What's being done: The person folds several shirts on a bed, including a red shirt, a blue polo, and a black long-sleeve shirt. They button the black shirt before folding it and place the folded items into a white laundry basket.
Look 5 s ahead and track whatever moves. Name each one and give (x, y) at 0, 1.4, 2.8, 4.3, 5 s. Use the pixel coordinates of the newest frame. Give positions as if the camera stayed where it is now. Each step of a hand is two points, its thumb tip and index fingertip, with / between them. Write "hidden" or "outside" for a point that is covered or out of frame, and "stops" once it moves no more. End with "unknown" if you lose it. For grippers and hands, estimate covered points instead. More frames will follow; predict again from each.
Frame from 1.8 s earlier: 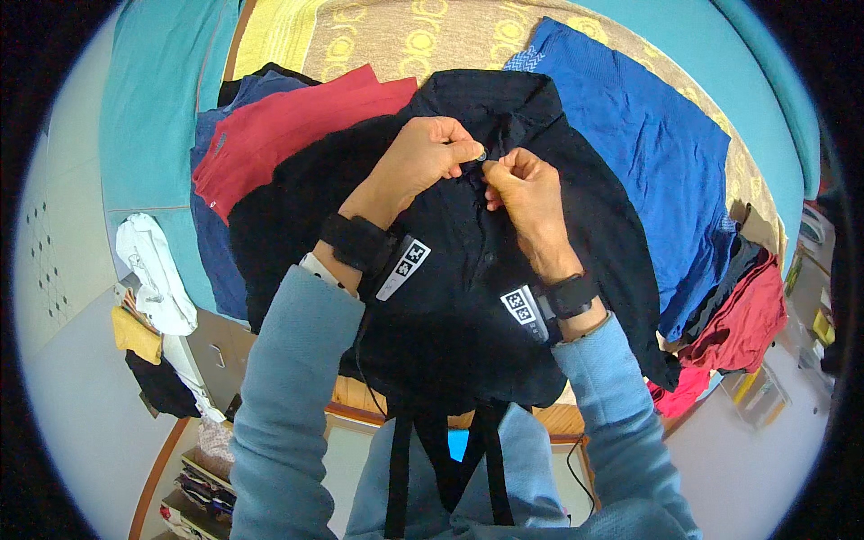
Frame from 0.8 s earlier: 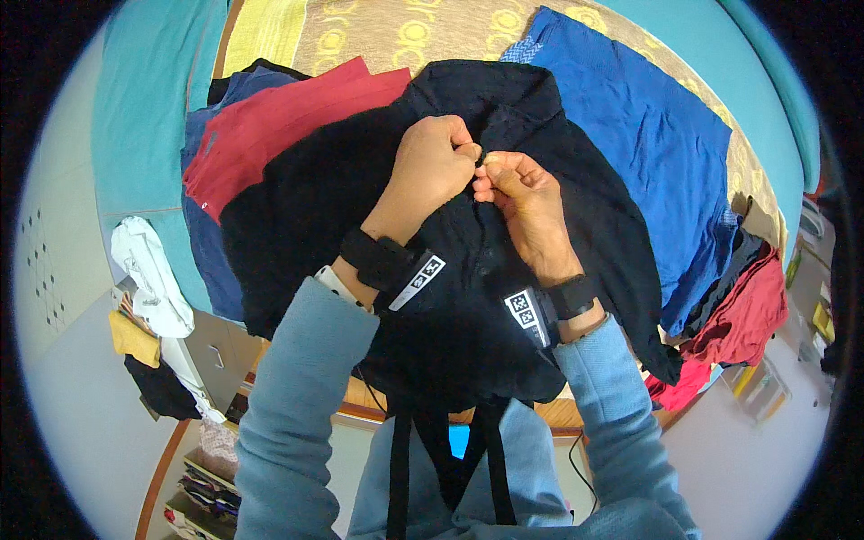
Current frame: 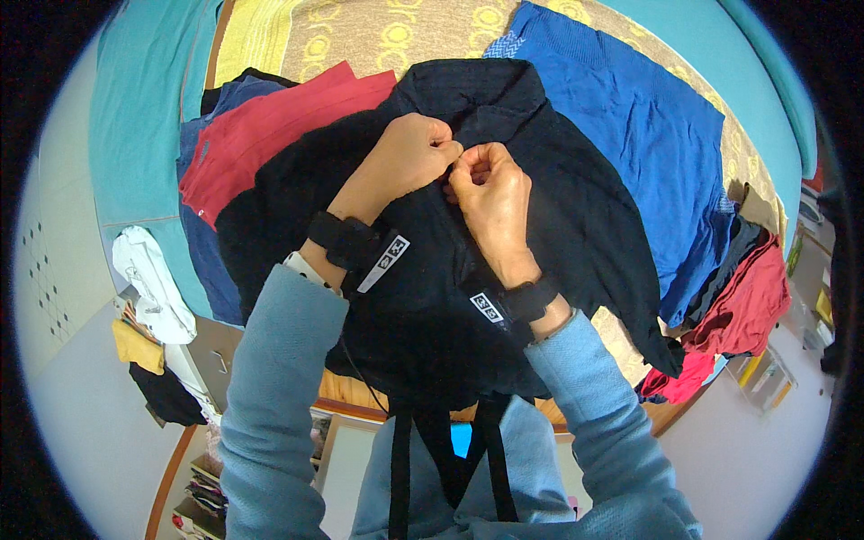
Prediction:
left hand: (456, 147)/(441, 160) (451, 161)/(433, 163) (446, 162)/(441, 163) (464, 160)/(456, 156) (500, 123)/(481, 126)
right hand: (456, 162)/(465, 167) (461, 171)/(472, 172) (463, 166)/(466, 171) (510, 129)/(497, 151) (513, 135)/(517, 137)

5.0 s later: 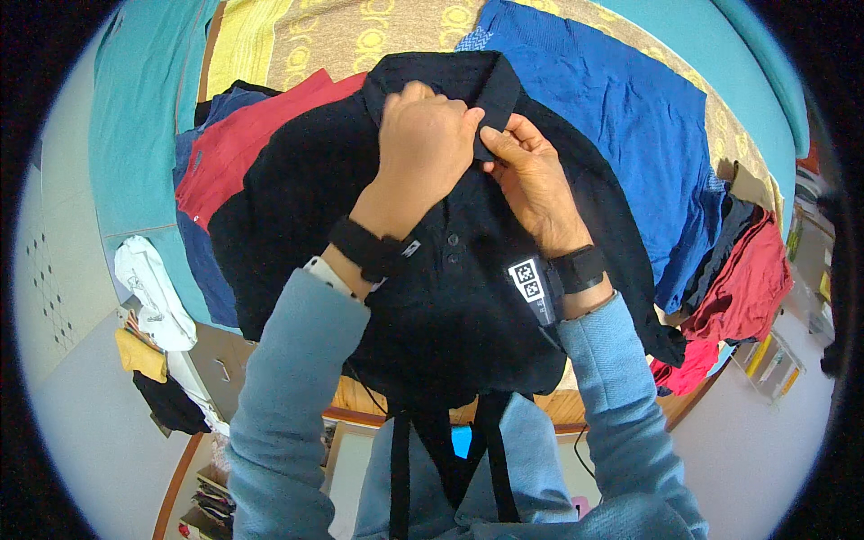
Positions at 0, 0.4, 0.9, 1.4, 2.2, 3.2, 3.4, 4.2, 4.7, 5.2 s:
left hand: (474, 116)/(456, 121) (475, 107)/(459, 107) (472, 129)/(468, 100) (478, 129)/(478, 103) (393, 77)/(397, 72) (405, 72)/(397, 72) (381, 46)/(379, 49) (466, 134)/(458, 105) (454, 145)/(437, 129) (459, 134)/(448, 122)
right hand: (486, 127)/(490, 128) (475, 135)/(491, 152) (524, 112)/(510, 94) (496, 107)/(482, 96) (497, 90)/(490, 81) (421, 123)/(443, 126) (422, 128)/(439, 119) (490, 112)/(468, 79) (494, 125)/(495, 125) (503, 143)/(483, 132)

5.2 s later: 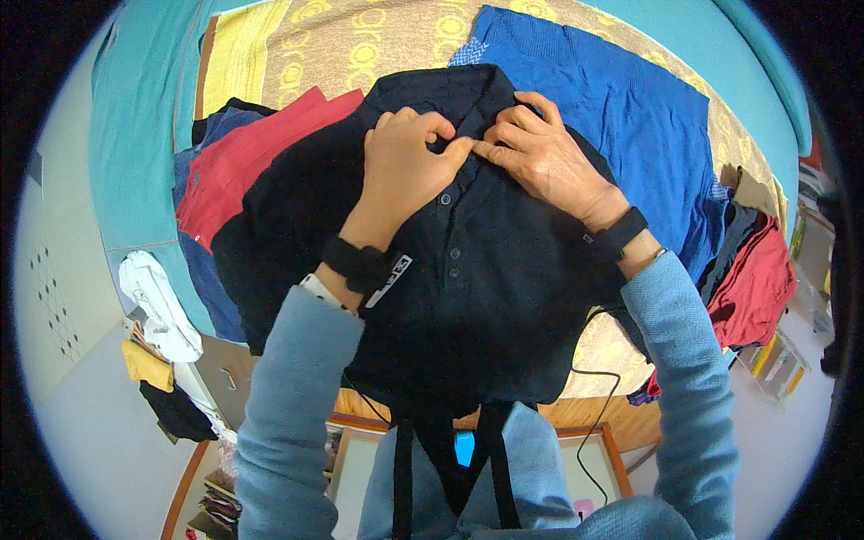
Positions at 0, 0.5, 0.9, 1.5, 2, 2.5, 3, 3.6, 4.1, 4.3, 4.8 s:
left hand: (456, 149)/(445, 137) (462, 153)/(455, 134) (468, 155)/(456, 136) (462, 130)/(447, 124) (384, 90)/(375, 75) (419, 157)/(411, 118) (432, 197)/(420, 139) (437, 228)/(434, 191) (454, 189)/(443, 183) (455, 187)/(446, 185) (429, 175)/(418, 156)
right hand: (500, 158)/(479, 146) (514, 137)/(503, 124) (503, 107)/(505, 96) (503, 109)/(490, 82) (502, 106)/(488, 78) (491, 131)/(481, 114) (469, 173)/(468, 113) (447, 144)/(438, 138) (446, 126)/(436, 125) (448, 149)/(455, 130) (449, 126)/(451, 116)

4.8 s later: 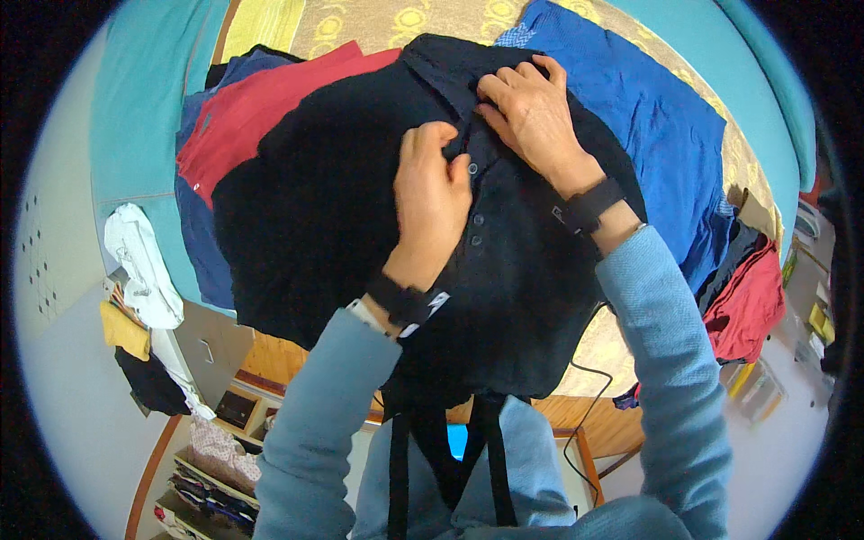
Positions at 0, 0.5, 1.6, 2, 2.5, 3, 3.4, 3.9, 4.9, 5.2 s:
left hand: (458, 149)/(450, 128) (433, 104)/(447, 65) (512, 115)/(504, 106) (512, 125)/(505, 116) (491, 97)/(478, 97) (431, 81)/(440, 72) (439, 62)/(440, 56) (427, 77)/(435, 61) (421, 80)/(435, 67) (456, 110)/(464, 96)
right hand: (482, 104)/(486, 95) (521, 111)/(516, 93) (540, 155)/(526, 134) (539, 100)/(528, 77) (531, 95)/(528, 87) (493, 118)/(509, 104) (463, 103)/(493, 94) (461, 113)/(494, 91) (466, 115)/(497, 98) (521, 128)/(516, 117)

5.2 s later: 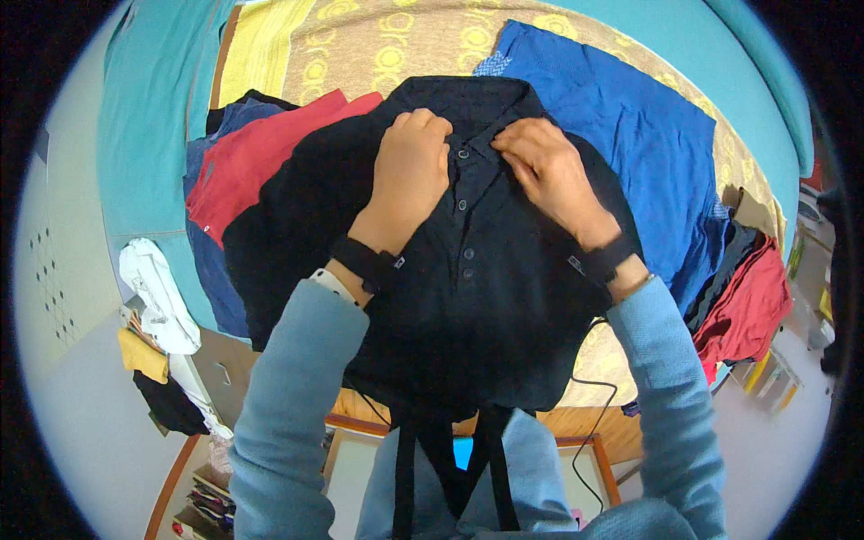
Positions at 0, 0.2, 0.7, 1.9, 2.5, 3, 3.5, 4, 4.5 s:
black long-sleeve polo shirt: (452, 255) (455, 255) (457, 266) (554, 309) (584, 311) (572, 306) (521, 282) (496, 273) (477, 264)
left hand: (442, 143)/(449, 128) (486, 185)/(495, 145) (498, 193)/(490, 135) (522, 153)/(485, 114) (523, 155)/(488, 115) (518, 154)/(487, 114) (530, 160)/(497, 120) (527, 165)/(497, 121) (549, 168)/(510, 125)
right hand: (506, 154)/(500, 144) (526, 176)/(501, 149) (663, 267)/(663, 262) (733, 416)/(735, 408) (758, 392)/(757, 382) (751, 369)/(752, 359) (693, 276)/(691, 268) (692, 231)/(695, 239) (596, 191)/(615, 184)

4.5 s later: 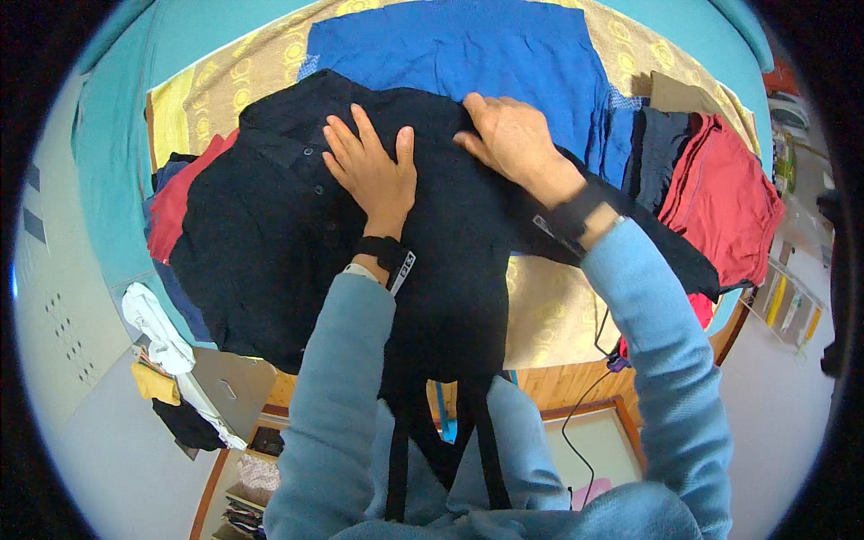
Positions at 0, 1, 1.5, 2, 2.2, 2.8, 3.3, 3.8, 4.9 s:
black long-sleeve polo shirt: (354, 236) (426, 248) (355, 246) (352, 273) (345, 251) (337, 245) (337, 246) (311, 272) (310, 271)
left hand: (407, 129)/(354, 106) (402, 128)/(345, 104) (415, 126)/(350, 103) (390, 107)/(373, 104) (354, 136)/(359, 126) (375, 160)/(379, 125) (375, 173)/(372, 140) (291, 363)/(275, 355) (301, 356)/(290, 351)
right hand: (456, 132)/(479, 118) (714, 263)/(715, 265) (723, 318)/(730, 298) (425, 499)/(409, 468) (284, 374)/(275, 341) (396, 224)/(390, 177) (365, 145)/(333, 121) (347, 167)/(324, 120) (354, 168)/(328, 120)

